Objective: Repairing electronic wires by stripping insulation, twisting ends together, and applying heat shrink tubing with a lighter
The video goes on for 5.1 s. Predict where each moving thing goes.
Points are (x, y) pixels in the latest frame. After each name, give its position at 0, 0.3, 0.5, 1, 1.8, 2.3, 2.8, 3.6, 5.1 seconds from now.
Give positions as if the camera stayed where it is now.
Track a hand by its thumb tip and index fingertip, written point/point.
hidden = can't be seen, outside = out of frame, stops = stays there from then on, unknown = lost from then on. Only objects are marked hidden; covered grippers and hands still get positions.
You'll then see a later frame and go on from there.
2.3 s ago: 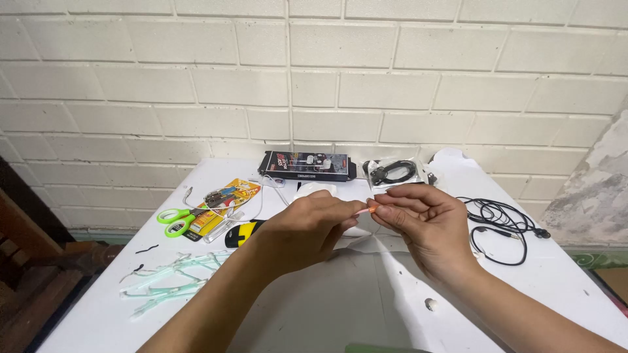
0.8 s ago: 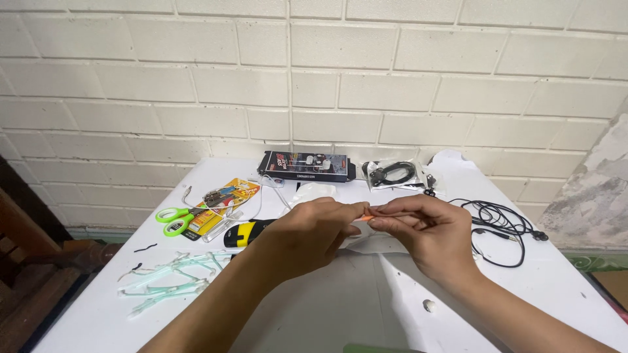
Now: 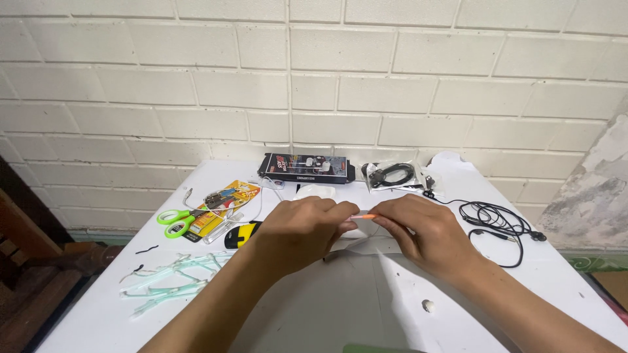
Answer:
pink utility knife: (351, 220) (354, 227) (353, 229) (326, 216) (332, 220) (335, 220) (340, 216) (336, 219) (342, 228)
small orange plastic piece: (369, 217) (369, 226) (366, 228) (384, 204) (369, 221) (369, 236) (370, 252) stops
left hand: (351, 223)/(345, 219) (354, 229)/(338, 233) (352, 230)/(334, 236) (323, 223)/(316, 225) (344, 229)/(350, 227) (351, 239)/(351, 222) (348, 219)/(347, 225) (347, 215)/(350, 226) (350, 229)/(349, 235)
right hand: (376, 216)/(368, 216) (375, 224)/(365, 225) (374, 226)/(362, 228) (398, 206)/(388, 204) (374, 227)/(367, 221) (361, 243)/(353, 218) (375, 217)/(371, 212) (378, 212)/(375, 209) (365, 229)/(359, 221)

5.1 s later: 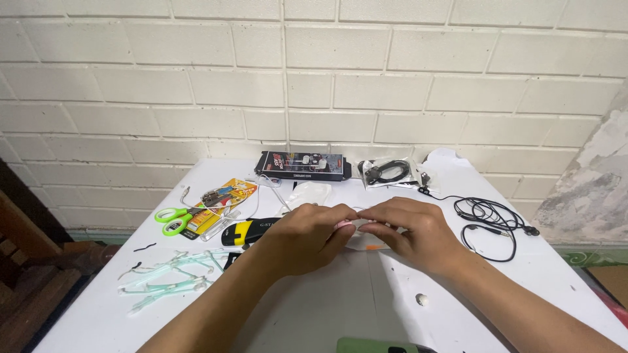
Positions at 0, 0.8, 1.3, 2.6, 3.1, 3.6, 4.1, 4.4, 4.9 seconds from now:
pink utility knife: (343, 224) (344, 220) (338, 220) (351, 217) (347, 219) (314, 202) (307, 198) (304, 194) (301, 209)
small orange plastic piece: (372, 247) (372, 247) (372, 247) (372, 247) (372, 247) (346, 286) (351, 281) stops
left hand: (352, 224)/(350, 230) (356, 218)/(348, 228) (353, 213)/(348, 222) (361, 220)/(355, 212) (356, 215)/(348, 224) (327, 199)/(317, 213) (318, 196)/(318, 211) (313, 192)/(315, 206) (311, 214)/(310, 212)
right hand: (366, 224)/(360, 216) (367, 214)/(366, 216) (363, 217)/(366, 218) (368, 208)/(366, 235) (366, 212)/(361, 234) (350, 281)/(356, 281) (343, 269)/(350, 275) (351, 244)/(343, 236) (348, 248)/(340, 231)

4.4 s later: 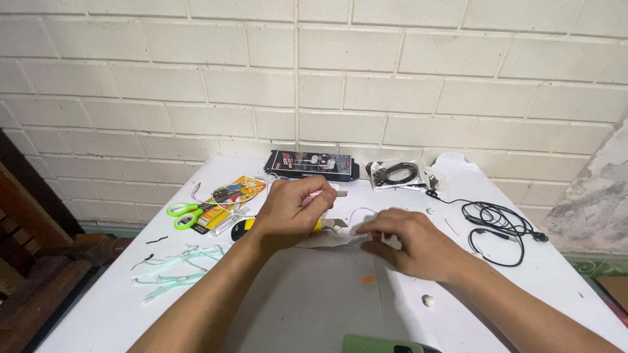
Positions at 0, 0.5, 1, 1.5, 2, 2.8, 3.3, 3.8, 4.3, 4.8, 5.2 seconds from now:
pink utility knife: (319, 194) (314, 209) (322, 211) (330, 213) (336, 211) (337, 215) (344, 215) stops
white wired earphones: (351, 225) (351, 225) (347, 226) (360, 217) (367, 209) (366, 219) (367, 218) (368, 214) (365, 226) (368, 227) (375, 215)
left hand: (328, 192)/(329, 207) (324, 215)/(322, 212) (339, 213)/(333, 216) (347, 215)/(348, 217) (353, 210)/(352, 215) (355, 216)/(349, 215) (356, 211)/(352, 213) (354, 207)/(350, 219) (352, 211)/(351, 220) (356, 219)/(357, 223) (359, 212)/(358, 216)
right hand: (363, 245)/(356, 237) (360, 250)/(352, 232) (348, 233)/(345, 224) (361, 226)/(368, 199) (364, 220)/(375, 196) (370, 225)/(365, 206) (368, 224)/(363, 202) (371, 218)/(369, 200) (368, 227)/(366, 218) (367, 232)/(368, 212) (368, 226)/(381, 190)

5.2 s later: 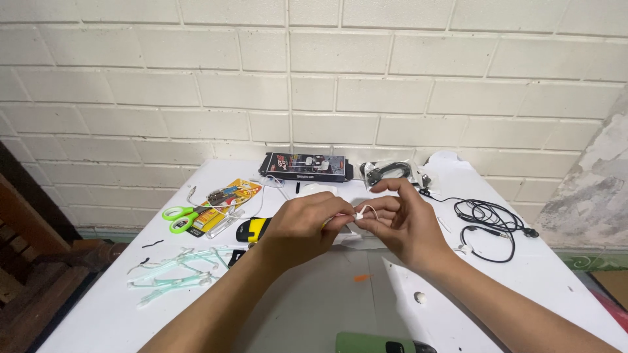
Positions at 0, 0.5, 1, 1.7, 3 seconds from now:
pink utility knife: (336, 218) (336, 208) (335, 208) (311, 190) (309, 187)
white wired earphones: (360, 215) (360, 210) (361, 209) (373, 193) (367, 202)
left hand: (351, 213)/(350, 217) (349, 199)/(349, 206) (348, 202)/(350, 205) (323, 187)/(326, 183) (316, 187)/(325, 179)
right hand: (361, 226)/(373, 191) (361, 221)/(372, 196) (360, 218)/(372, 192) (373, 204)/(376, 181) (370, 205)/(365, 197)

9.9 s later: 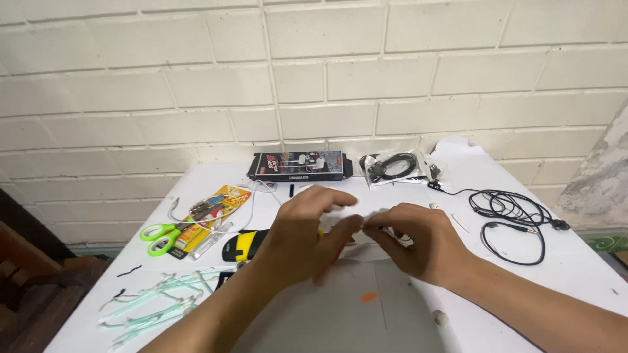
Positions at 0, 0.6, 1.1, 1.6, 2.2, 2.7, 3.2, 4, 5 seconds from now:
pink utility knife: (332, 257) (342, 215) (347, 226) (344, 228) (341, 228) (340, 230) (336, 262) (311, 276) (311, 276)
white wired earphones: (367, 228) (371, 218) (373, 224) (373, 224) (372, 224) (369, 229) (374, 241) (380, 232) (380, 232)
left hand: (357, 222)/(351, 202) (357, 214)/(361, 212) (355, 222)/(362, 215) (355, 225)/(362, 216) (351, 223)/(358, 216) (351, 227)/(356, 220) (355, 273)/(358, 275) (266, 186)/(270, 189) (268, 189)/(269, 193)
right hand: (369, 233)/(364, 227) (375, 229)/(370, 212) (376, 236)/(371, 224) (372, 234)/(377, 225) (372, 235)/(375, 224) (371, 235)/(372, 227) (376, 243)/(376, 237) (436, 205)/(427, 196) (439, 192)/(432, 185)

